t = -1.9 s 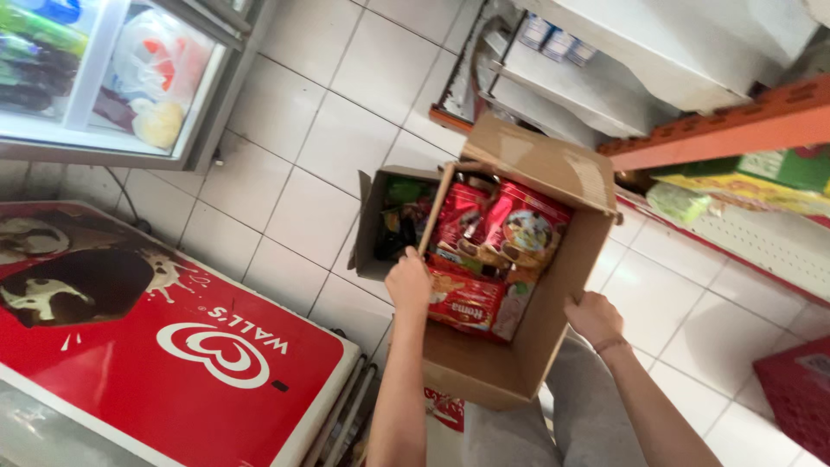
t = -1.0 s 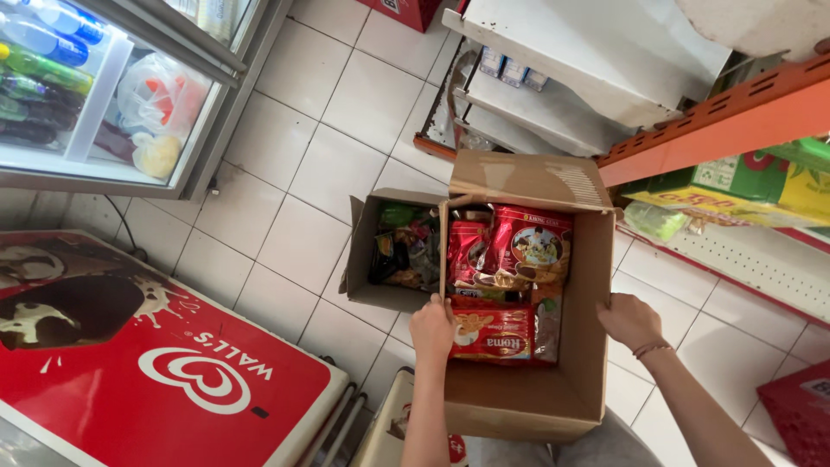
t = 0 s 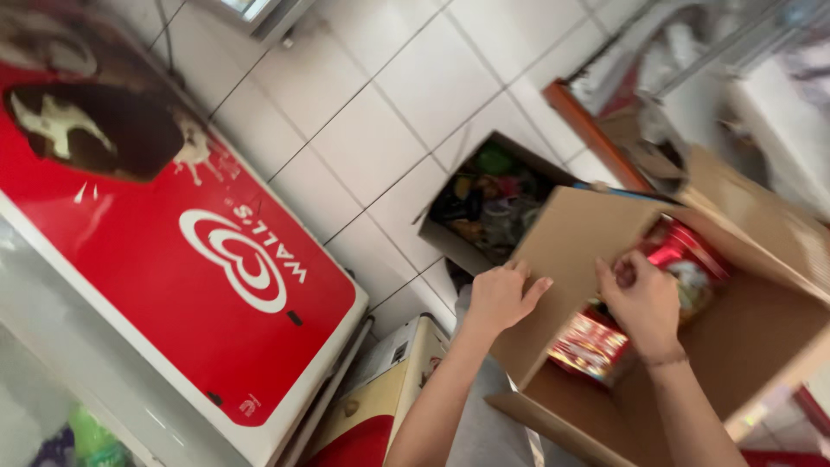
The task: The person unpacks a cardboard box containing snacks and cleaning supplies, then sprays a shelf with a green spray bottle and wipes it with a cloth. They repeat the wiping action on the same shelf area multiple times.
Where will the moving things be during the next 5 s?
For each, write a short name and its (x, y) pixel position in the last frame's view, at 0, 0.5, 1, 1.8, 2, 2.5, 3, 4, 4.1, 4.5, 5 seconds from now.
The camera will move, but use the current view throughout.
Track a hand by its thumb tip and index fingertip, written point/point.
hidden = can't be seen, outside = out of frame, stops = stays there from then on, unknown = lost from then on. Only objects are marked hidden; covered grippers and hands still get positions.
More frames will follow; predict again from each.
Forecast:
brown and blue cardboard box of red biscuit packs: (661, 324) (659, 314) (659, 314) (659, 314) (659, 314) (659, 314) (659, 314) (606, 308) (607, 308) (603, 303) (620, 319)
black barcode scanner: (454, 209) (454, 209) (466, 213) (484, 219) (473, 215) (430, 210) (532, 245) (596, 308) stops
checked cloth: (508, 218) (508, 218) (508, 218) (501, 199) (487, 194) (431, 179) (627, 277) (661, 314) (665, 316) (664, 324) (664, 324)
green spray bottle: (495, 161) (495, 161) (495, 161) (505, 169) (492, 166) (445, 151) (637, 201) (705, 343) (709, 345) (714, 351) (694, 332)
left hand: (546, 281)/(522, 272) (470, 225)/(463, 223) (470, 210)/(464, 200) (480, 232)/(468, 218) (483, 234)/(466, 225) (449, 228)/(427, 212) (555, 318)/(549, 277) (592, 314)/(587, 271) (586, 306)/(577, 273) (576, 293)/(575, 269) (560, 295)/(571, 266)
right hand: (597, 264)/(616, 275) (480, 173)/(490, 173) (522, 227)/(520, 194) (537, 185)/(540, 186) (513, 190)/(522, 187) (457, 181)/(464, 176) (667, 334)/(678, 327) (641, 367)/(657, 355) (644, 367)/(658, 354) (654, 383)/(664, 370) (537, 329)/(565, 331)

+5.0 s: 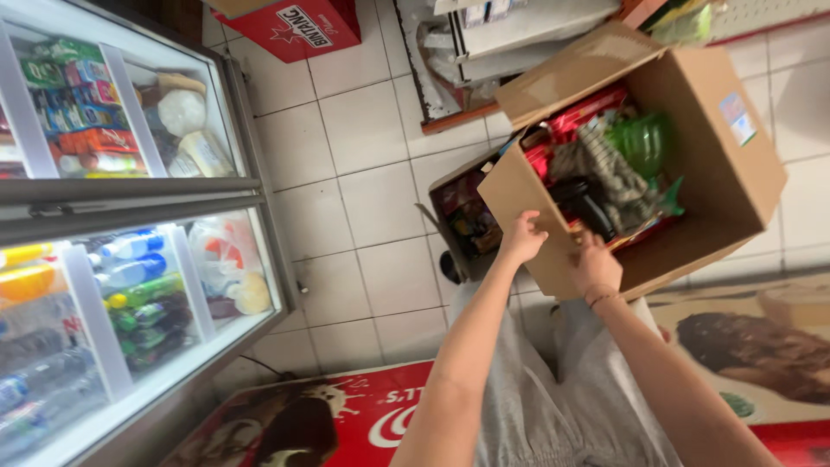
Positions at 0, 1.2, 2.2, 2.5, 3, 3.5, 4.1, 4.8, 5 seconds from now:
brown and blue cardboard box of red biscuit packs: (629, 169) (607, 197) (596, 175) (596, 175) (596, 175) (596, 175) (596, 175) (595, 194) (583, 185)
beige cloth: hidden hidden hidden hidden (489, 261) (493, 300) (569, 299) (651, 237) (706, 205)
left hand: (549, 231)/(536, 210) (409, 243)/(415, 234) (492, 241)/(500, 235) (507, 245)/(514, 236) (479, 271)/(487, 257) (452, 352)/(466, 337) (491, 324)/(508, 315) (545, 226)/(542, 202) (542, 214)/(519, 196)
right hand: (569, 258)/(582, 239) (569, 251)/(569, 245) (522, 275)/(523, 274) (505, 273)/(518, 274) (497, 272)/(506, 272) (501, 318)/(497, 296) (570, 325)/(620, 307) (698, 229)/(689, 232) (698, 187)/(724, 184)

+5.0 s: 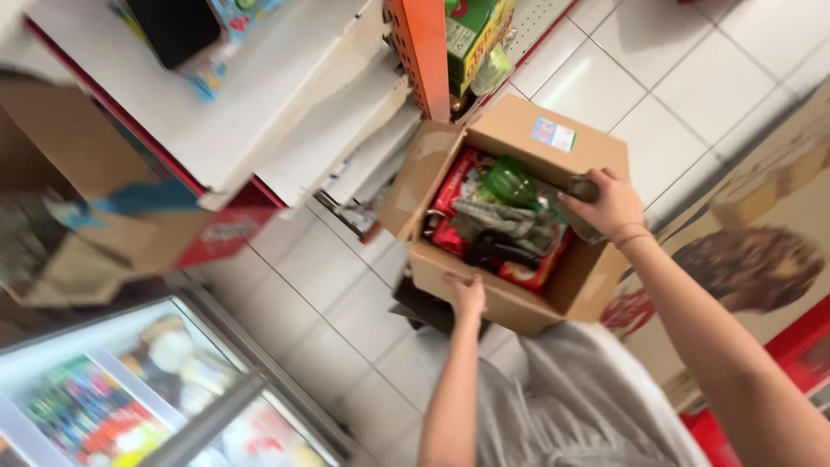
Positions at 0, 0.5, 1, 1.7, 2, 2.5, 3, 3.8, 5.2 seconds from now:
brown and blue cardboard box of red biscuit packs: (508, 214) (508, 213) (506, 215) (503, 210) (506, 204) (503, 197) (497, 199) (501, 184) (587, 240)
beige cloth: (582, 208) (583, 188) (587, 192) (584, 180) (588, 182) (567, 164) (557, 271) stops
left hand: (480, 276)/(454, 270) (481, 272)/(459, 277) (473, 268)/(451, 273) (464, 261)/(443, 263) (464, 261)/(441, 264) (463, 262)/(442, 268) (474, 267)/(466, 280) (499, 269)/(499, 274) (675, 274)/(688, 267)
right hand: (566, 199)/(584, 184) (579, 177)/(578, 156) (568, 169)/(567, 155) (560, 165)/(560, 151) (563, 170)/(563, 154) (539, 170)/(530, 145) (522, 173)/(507, 134) (523, 153)/(523, 145) (558, 200)/(551, 200)

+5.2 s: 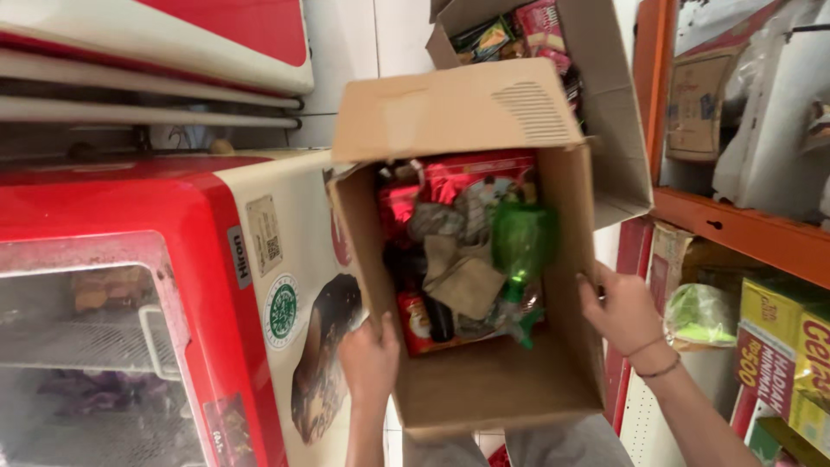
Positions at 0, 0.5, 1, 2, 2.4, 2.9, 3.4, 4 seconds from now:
brown and blue cardboard box of red biscuit packs: (467, 253) (540, 226) (451, 249) (440, 185) (437, 187) (430, 187) (445, 170) (445, 170)
cardboard box of small assorted snacks: (558, 71) (558, 71) (558, 71) (558, 71) (558, 71) (587, 89) (629, 18) (672, 59)
left hand: (386, 316)/(383, 331) (437, 283)/(430, 306) (382, 325)/(381, 334) (398, 233)/(395, 242) (390, 232)/(387, 245) (383, 237)/(374, 244) (471, 178)/(452, 167) (527, 129)/(518, 134)
right hand: (581, 280)/(583, 272) (647, 260)/(659, 268) (555, 243)/(559, 238) (514, 187)/(513, 175) (574, 211)/(632, 207) (581, 228)/(583, 222) (605, 213)/(606, 203) (627, 266)/(644, 240)

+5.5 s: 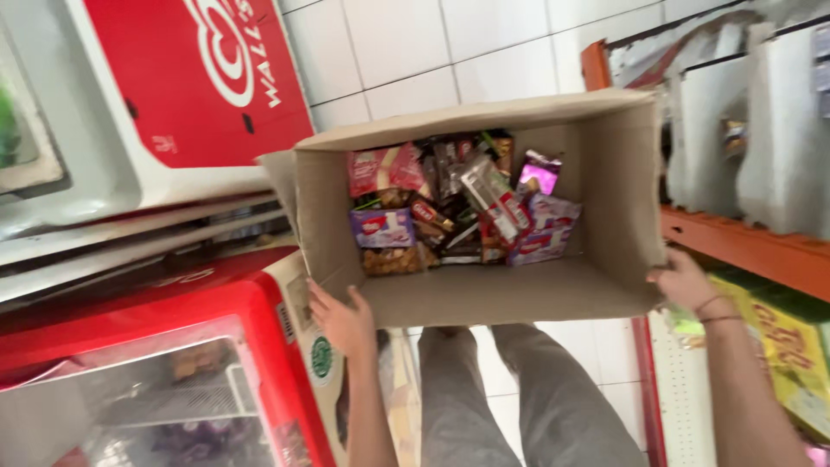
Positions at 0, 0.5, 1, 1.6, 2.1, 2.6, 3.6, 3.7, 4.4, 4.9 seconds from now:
cardboard box of small assorted snacks: (477, 208) (503, 207) (521, 200) (536, 216) (537, 213) (525, 199) (547, 111) stops
left hand: (347, 288)/(304, 282) (365, 272)/(353, 265) (365, 271)/(351, 264) (385, 281)/(369, 280) (398, 242)/(386, 266) (393, 228)/(386, 246) (584, 453)/(581, 441) (581, 466)/(579, 456) outside outside
right hand: (645, 272)/(639, 256) (682, 281)/(679, 254) (667, 300)/(732, 295) (548, 301)/(569, 289) (596, 288)/(619, 272) (581, 283)/(615, 270) outside outside outside outside

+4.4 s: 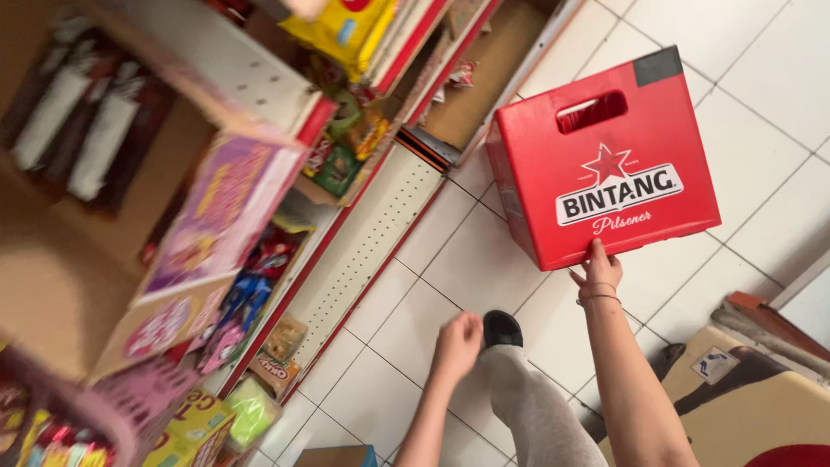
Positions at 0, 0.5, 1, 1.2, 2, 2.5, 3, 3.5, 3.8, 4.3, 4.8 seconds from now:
brown and blue cardboard box of red biscuit packs: (337, 457) (337, 457) (337, 457) (337, 457) (337, 457) (337, 457) (337, 457) (337, 457) (330, 451) (351, 417) (373, 396)
red Bintang crate: (603, 162) (611, 170) (569, 237) (535, 250) (446, 355) (421, 395) outside stops
left hand: (480, 323)/(478, 323) (523, 225)/(521, 220) (467, 296)/(460, 274) (436, 314)/(429, 291) (385, 340)/(381, 306) (374, 365)/(376, 333) (356, 403)/(336, 373) outside outside outside outside
right hand: (597, 239)/(603, 248) (597, 250)/(603, 246) (580, 315)/(593, 302) (553, 327)/(564, 313) (483, 356)/(494, 337) (395, 327)/(386, 308) (401, 319)/(395, 298) (266, 465)/outside outside outside (382, 453)/(379, 446)

